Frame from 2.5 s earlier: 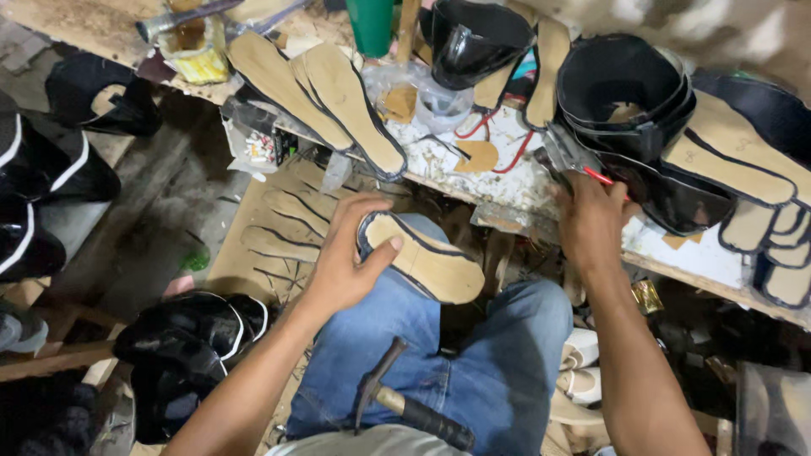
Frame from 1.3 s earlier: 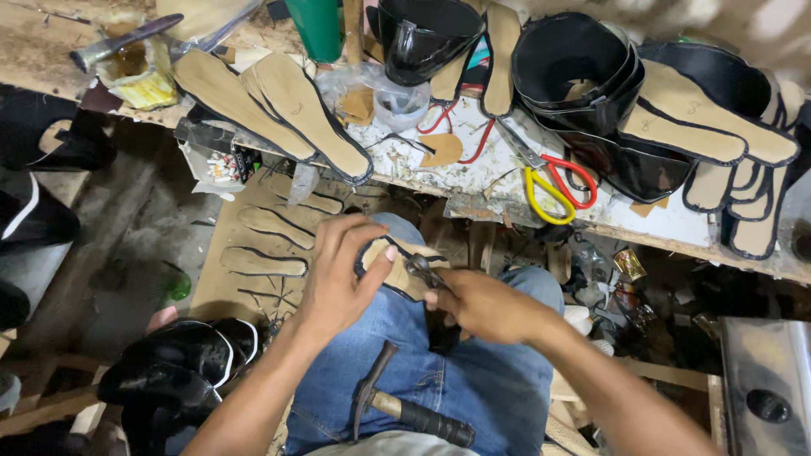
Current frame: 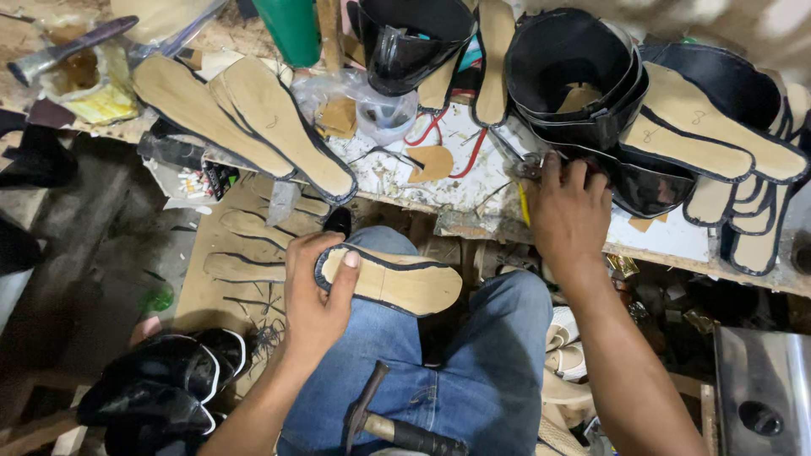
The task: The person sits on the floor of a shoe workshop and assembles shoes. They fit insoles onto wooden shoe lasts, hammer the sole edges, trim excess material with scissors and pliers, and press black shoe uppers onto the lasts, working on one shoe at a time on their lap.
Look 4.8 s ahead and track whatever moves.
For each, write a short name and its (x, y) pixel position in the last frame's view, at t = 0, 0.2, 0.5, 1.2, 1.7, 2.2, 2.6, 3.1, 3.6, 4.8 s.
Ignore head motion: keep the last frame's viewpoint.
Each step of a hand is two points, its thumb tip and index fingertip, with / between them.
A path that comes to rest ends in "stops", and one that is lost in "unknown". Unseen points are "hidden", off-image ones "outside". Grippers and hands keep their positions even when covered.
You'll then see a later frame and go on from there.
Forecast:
wooden shoe last with tan insole: (390, 281) (393, 279) (394, 277) (418, 298) (437, 302) (436, 302) (433, 300) (432, 299) (428, 298) (421, 297)
dark metal pincers: (535, 170) (551, 200) stops
left hand: (351, 259)/(336, 239) (355, 257)/(338, 236) (354, 254)/(340, 235) (374, 275)/(359, 253) (401, 281)/(388, 258) (401, 281)/(388, 256) (398, 281)/(382, 257) (396, 279)/(381, 254) (390, 273)/(375, 250) (393, 286)/(378, 265)
right hand: (526, 187)/(548, 157) (513, 184)/(513, 171) (503, 181)/(506, 174) (521, 179)/(511, 171) (504, 178)/(501, 166) (502, 172)/(497, 165) (488, 154)/(488, 142) (468, 136)/(460, 130) (475, 137)/(481, 131) (423, 303)/(428, 290)

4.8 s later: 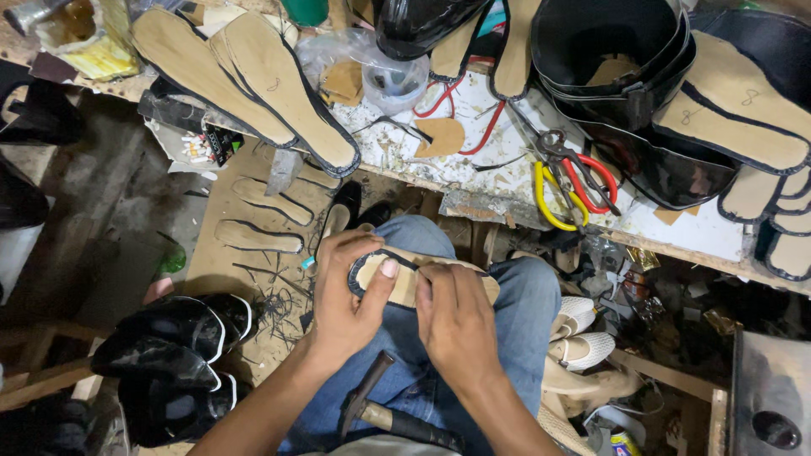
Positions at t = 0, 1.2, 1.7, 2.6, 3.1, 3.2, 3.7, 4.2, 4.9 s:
wooden shoe last with tan insole: (418, 279) (382, 246) (378, 242) (383, 244) (385, 243) (383, 242) (469, 317) (444, 316) outside
hammer with black-wrapped handle: (390, 418) (457, 287) (404, 254) (427, 278) (396, 273) (369, 328) (380, 405) stops
left hand: (390, 265)/(375, 242) (327, 215)/(314, 201) (328, 213)/(318, 199) (328, 213)/(317, 200) (323, 217)/(311, 203) (311, 214)/(299, 200) (405, 268)/(454, 292) (407, 244)/(454, 248) (381, 242)/(398, 242)
right hand: (421, 284)/(427, 272) (440, 334)/(446, 282) (408, 297)/(419, 249) (410, 302)/(415, 255) (384, 321)/(396, 271) (370, 362)/(381, 305) (429, 351)/(451, 310) (447, 396)/(479, 318) outside

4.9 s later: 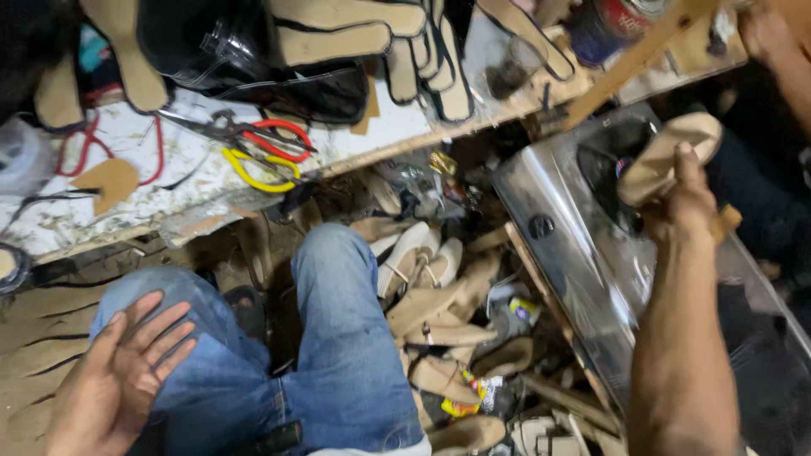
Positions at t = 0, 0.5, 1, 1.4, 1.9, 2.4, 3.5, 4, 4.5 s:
wooden shoe last with tan insole: (668, 157) (627, 162) (248, 261) (176, 330) (222, 317) (217, 327) (217, 327) (217, 327) (185, 328)
black shoe upper with white edge: outside outside outside outside outside outside outside (244, 324) (261, 344)
left hand: (120, 314)/(161, 299) (188, 304)/(210, 283) (240, 350)/(218, 280) (160, 375)/(129, 316) (151, 365)/(116, 334) outside outside (100, 442)/(71, 394) (175, 444)/(95, 384)
right hand: (686, 141)/(670, 139) (662, 159)/(643, 148) (373, 246)/(343, 232) (318, 275)/(316, 247) (357, 278)/(361, 254) (403, 256)/(402, 246) (87, 436)/(66, 410) (299, 287)/(290, 253) (343, 294)/(334, 268)

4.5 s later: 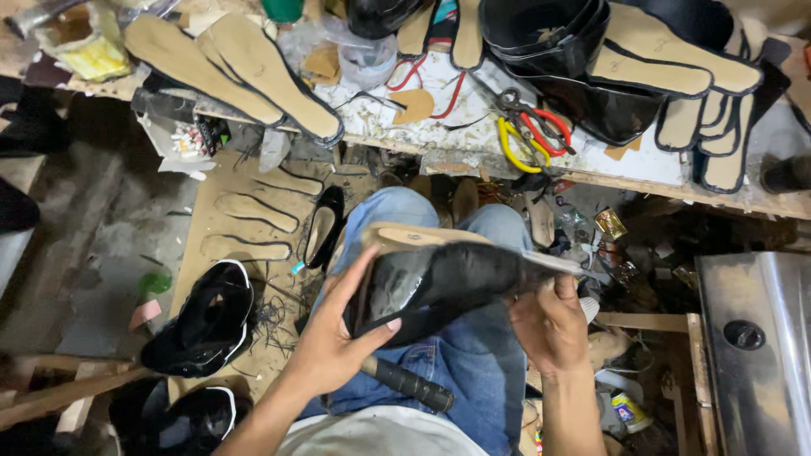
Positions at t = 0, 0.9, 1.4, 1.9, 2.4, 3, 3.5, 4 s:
wooden shoe last with tan insole: (424, 238) (440, 259) (448, 256) (471, 253) (471, 253) (432, 264) (447, 274) (451, 278)
black shoe upper with white edge: (450, 285) outside outside outside (443, 322) (448, 274) (457, 274) (456, 277)
left hand: (389, 316)/(363, 241) (398, 271)/(387, 216) (387, 263)/(388, 213) (457, 293)/(461, 258) (349, 308)/(383, 299) (382, 265)/(370, 230) (406, 294)/(399, 246) (412, 295)/(399, 253)
right hand: (545, 283)/(546, 258) outside outside outside (582, 295)/(526, 256) (527, 271)/(515, 264) (541, 286)/(534, 274) (537, 274)/(525, 273)

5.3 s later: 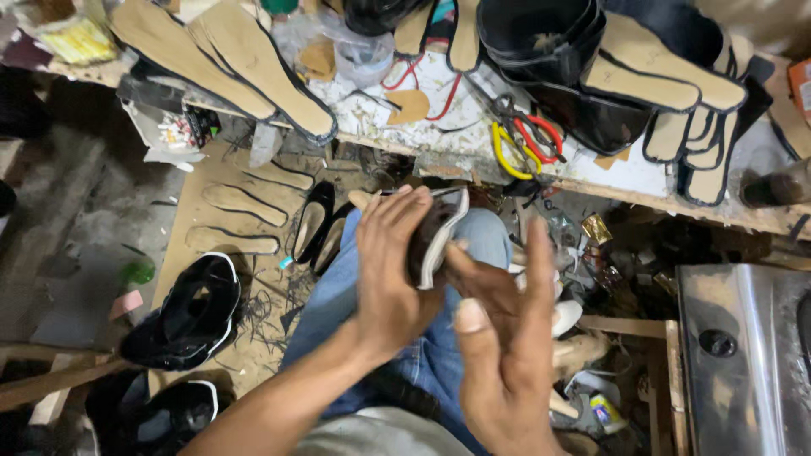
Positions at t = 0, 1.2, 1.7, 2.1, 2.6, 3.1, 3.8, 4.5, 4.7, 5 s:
wooden shoe last with tan insole: (399, 228) (394, 190) (424, 249) (424, 272) (389, 236) (402, 243) (382, 236) (400, 246) (409, 247) (400, 247)
dark metal pincers: (513, 127) (547, 127) (564, 307) (548, 337) (476, 284) (473, 261) (422, 256) (454, 286) (456, 290) (427, 267)
black shoe upper with white edge: (433, 237) (398, 181) (470, 282) (468, 303) (430, 267) (421, 245) (395, 236) (407, 244) (416, 245) (400, 237)
left hand: (445, 250)/(425, 196) (400, 147)/(379, 102) (488, 296)/(503, 254) (474, 338)/(509, 295) (442, 283)/(456, 233) (425, 254)/(442, 213) (394, 248)/(412, 201) (398, 256)/(412, 216) (401, 260)/(423, 217) (396, 252)/(411, 195)
right hand: (468, 303)/(542, 227) (556, 120)/(536, 129) (557, 334)/(551, 344) (562, 377)/(586, 398) (471, 317)/(487, 304) (495, 306)/(526, 314) (426, 288)/(441, 280) (444, 295)/(444, 305) (451, 305)/(467, 317) (428, 282)/(447, 257)

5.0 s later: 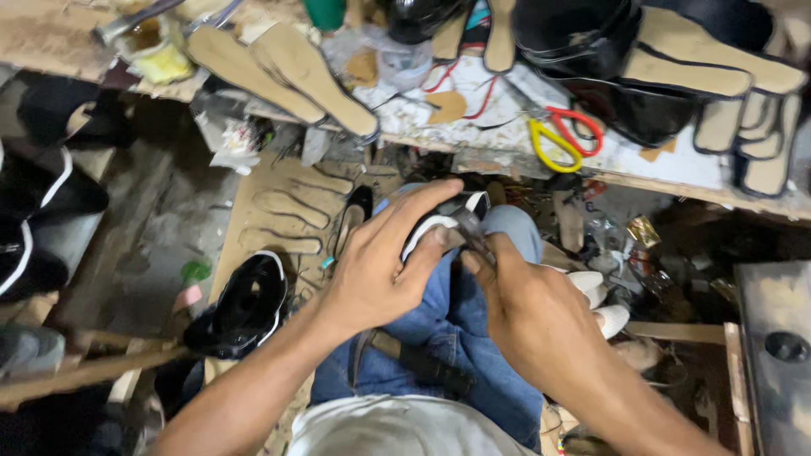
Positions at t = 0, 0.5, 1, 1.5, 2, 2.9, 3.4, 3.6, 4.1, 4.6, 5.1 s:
wooden shoe last with tan insole: (444, 231) (413, 241) (427, 233) (425, 209) (441, 194) (449, 214) (443, 214) (444, 215) (409, 207) (436, 264) (425, 292)
hammer with black-wrapped handle: (405, 355) (405, 355) (405, 355) (405, 355) (420, 321) (524, 253) (546, 303) (547, 316) (404, 352) (387, 361) (387, 361)
dark metal pincers: (473, 234) (442, 237) (545, 189) (540, 94) (548, 109) stops
black shoe upper with white edge: (444, 219) (421, 229) (431, 226) (431, 202) (447, 187) (449, 205) (446, 205) (448, 206) (405, 205) (434, 272) (420, 268)
left hand: (439, 234)/(454, 179) (416, 206)/(437, 192) (406, 212)/(398, 178) (408, 172)/(399, 145) (426, 146)/(422, 122) (433, 189)/(434, 152) (458, 209)/(439, 143) (456, 206)/(442, 142) (380, 159)/(387, 141) (387, 163)/(414, 159) (386, 228)/(401, 222)
right hand: (469, 265)/(487, 243) (452, 268)/(464, 245) (543, 223)/(560, 210) (546, 116)/(558, 87) (419, 344)/(416, 313) (493, 261)/(502, 266) (475, 250)/(483, 232) (471, 246)/(480, 224) (404, 370)/(414, 340) (503, 307)/(467, 300) (484, 284)/(480, 257)

